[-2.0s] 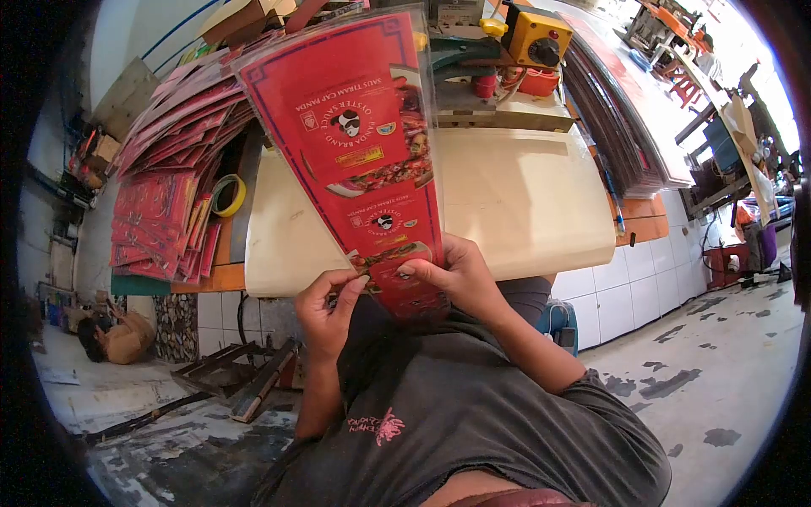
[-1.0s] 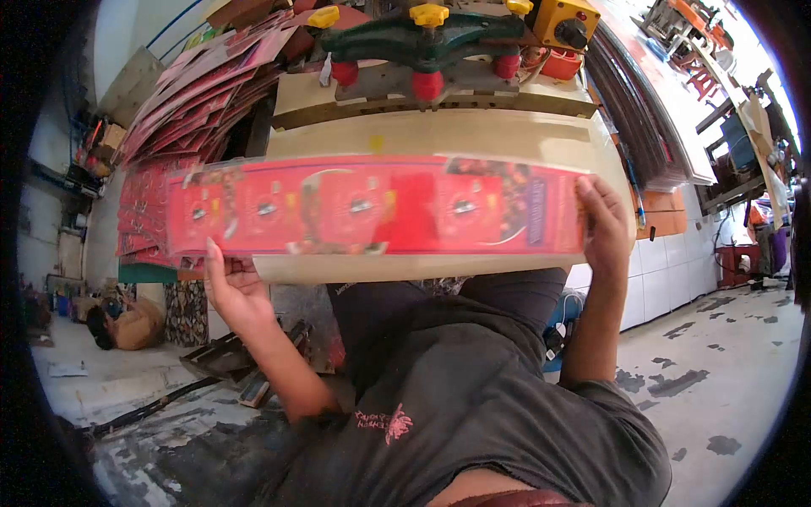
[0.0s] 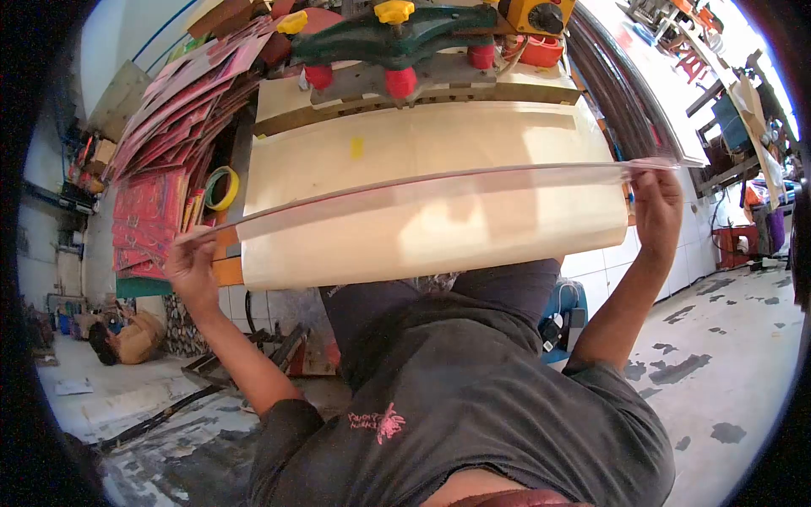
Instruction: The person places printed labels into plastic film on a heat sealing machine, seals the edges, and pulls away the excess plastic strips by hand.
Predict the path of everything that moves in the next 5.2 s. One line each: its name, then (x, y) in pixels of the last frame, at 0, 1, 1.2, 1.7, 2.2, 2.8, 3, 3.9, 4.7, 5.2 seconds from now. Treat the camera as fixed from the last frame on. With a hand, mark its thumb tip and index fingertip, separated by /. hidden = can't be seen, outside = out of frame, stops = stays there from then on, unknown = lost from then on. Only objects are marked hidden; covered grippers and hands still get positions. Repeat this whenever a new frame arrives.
long red printed label in clear plastic sleeve: (412, 181) (424, 205) (418, 185) (409, 192) (418, 189) (414, 139) (415, 137) (398, 138) (398, 139) (413, 134)
left hand: (215, 241)/(211, 236) (251, 241)/(255, 235) (228, 232)/(230, 228) (244, 232)/(246, 231) (259, 213)/(248, 194) (267, 165)/(265, 158) (270, 164)/(266, 158) (266, 165)/(264, 158) (269, 162)/(268, 156) (271, 159)/(268, 154)
right hand: (638, 173)/(631, 163) (603, 185)/(597, 176) (619, 176)/(614, 169) (613, 178)/(605, 173) (595, 178)/(590, 181) (563, 127)/(561, 122) stops

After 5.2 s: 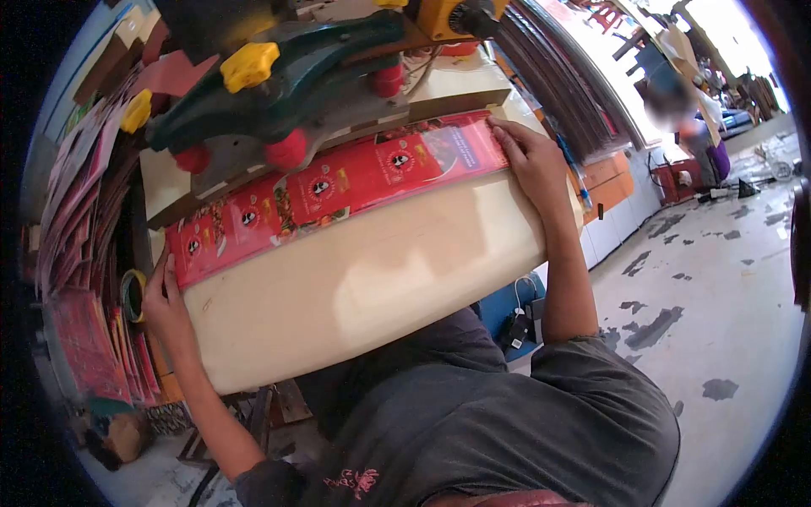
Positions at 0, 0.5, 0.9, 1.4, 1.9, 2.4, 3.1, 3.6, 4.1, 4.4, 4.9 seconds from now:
long red printed label in clear plastic sleeve: (317, 190) (321, 189) (318, 189) (321, 187) (325, 188) (323, 187) (319, 188) (319, 187) (309, 195) (300, 198) (298, 199)

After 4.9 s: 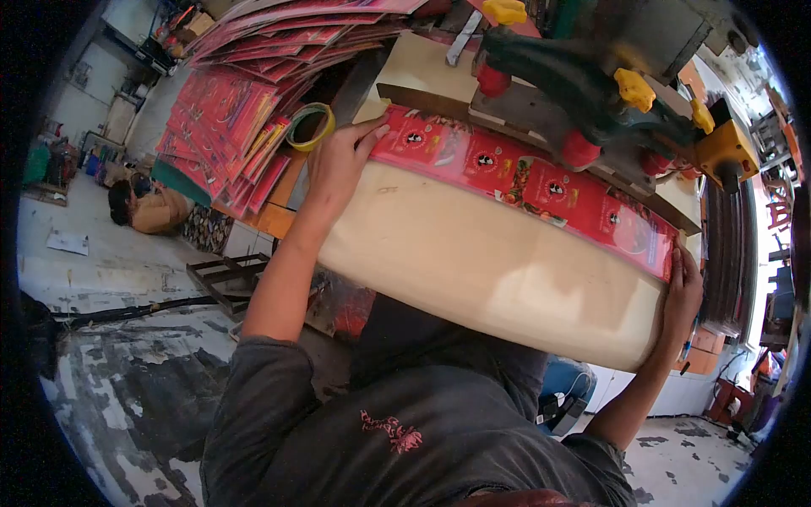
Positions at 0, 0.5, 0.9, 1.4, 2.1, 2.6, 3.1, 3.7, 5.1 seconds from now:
long red printed label in clear plastic sleeve: (539, 184) (543, 186) (556, 192) (553, 192) (547, 190) (559, 194) (559, 195) (558, 195) (554, 188)
left hand: (383, 130)/(380, 120) (386, 132)/(381, 122) (385, 131)/(378, 124) (377, 151)/(373, 141) (376, 153)/(372, 145) (378, 151)/(372, 140) (378, 152)/(373, 140) (385, 149)/(379, 131) (404, 126)/(396, 114)

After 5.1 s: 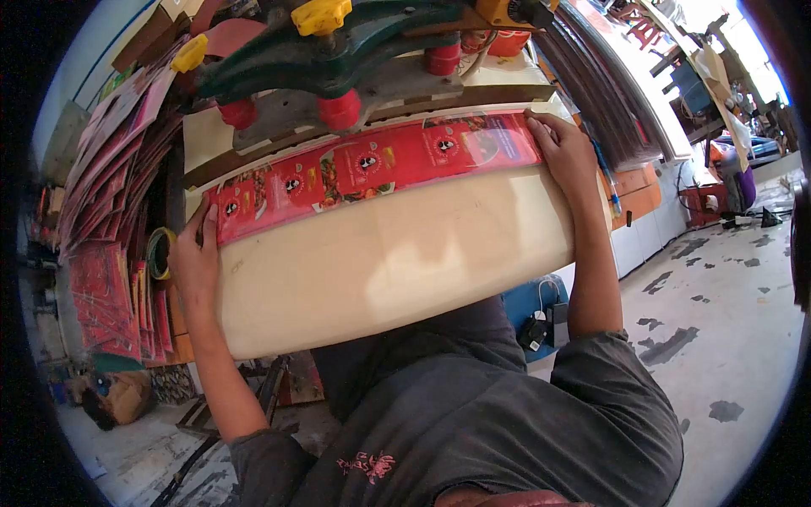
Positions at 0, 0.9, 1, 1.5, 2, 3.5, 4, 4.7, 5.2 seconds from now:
long red printed label in clear plastic sleeve: (360, 165) (355, 168) (355, 168) (357, 175) (369, 241) (348, 244) (363, 244) (377, 240) (433, 219)
left hand: (212, 208)/(206, 200) (204, 211)/(197, 205) (203, 211)/(196, 205) (199, 219)/(187, 208) (188, 301)/(190, 286) (190, 335)/(176, 315) (195, 331)/(186, 317) (235, 272)/(241, 283) (230, 269)/(251, 265)
right hand: (533, 121)/(535, 118) (544, 119)/(543, 102) (547, 119)/(546, 100) (554, 124)/(553, 101) (611, 162)/(618, 136) (424, 200)/(432, 186) (417, 202)/(425, 191) (384, 217)/(394, 205) (309, 257)/(316, 244)

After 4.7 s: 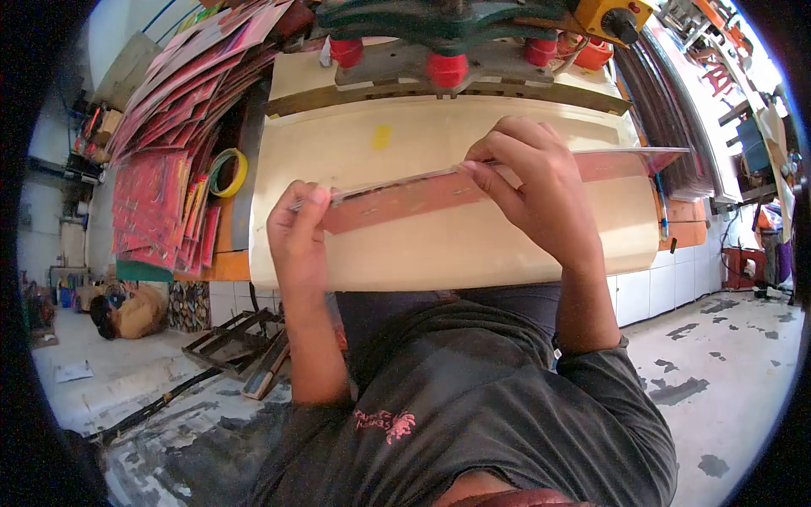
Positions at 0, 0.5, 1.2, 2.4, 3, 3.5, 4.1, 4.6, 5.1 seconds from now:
long red printed label in clear plastic sleeve: (463, 188) (517, 179) (500, 182) (496, 178) (547, 174) (543, 175) (527, 181) (534, 185) (476, 207)
left hand: (316, 190)/(317, 202) (310, 186)/(332, 189) (326, 199)/(329, 185) (327, 213)/(330, 207) (336, 213)/(329, 206) (330, 224)/(336, 224) (332, 226)/(335, 237) (331, 226)/(338, 230) (324, 248)/(332, 236)
right hand: (475, 167)/(486, 161) (401, 185)/(409, 176) (322, 196)/(320, 185) (323, 208)/(320, 194) (337, 221)/(339, 203) (335, 232)/(336, 213) (329, 237)/(332, 219) (333, 236)/(334, 222) (577, 133)/(565, 136)

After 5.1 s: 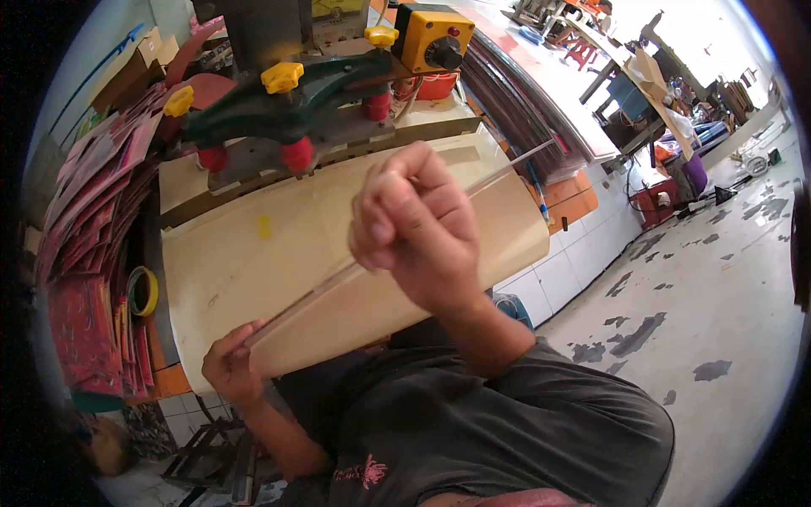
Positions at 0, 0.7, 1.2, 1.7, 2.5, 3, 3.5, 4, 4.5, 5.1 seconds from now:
long red printed label in clear plastic sleeve: (355, 266) (345, 267) (344, 270) (344, 273) (317, 302) (317, 302) (316, 301) (321, 300) (322, 299) (328, 295)
thin clear plastic strip: hidden (398, 237) (398, 237) (430, 251) (552, 168) (490, 191) (466, 224) (461, 238) (454, 232) (494, 235)
left hand: (238, 343)/(242, 330) (188, 383)/(188, 363) (185, 388)/(186, 367) (173, 393)/(175, 375) (134, 399)/(125, 386) (136, 402)/(128, 388) (136, 399)/(123, 385) (138, 400)/(137, 386) stops
right hand: (387, 184)/(380, 190) (464, 257)/(464, 246) (417, 272)/(427, 249) (442, 249)/(447, 273) (595, 181)/(578, 181) (502, 189)/(502, 195) (482, 233)/(476, 234) (465, 254)/(470, 276) (454, 238)/(457, 250) (521, 192)/(511, 214)

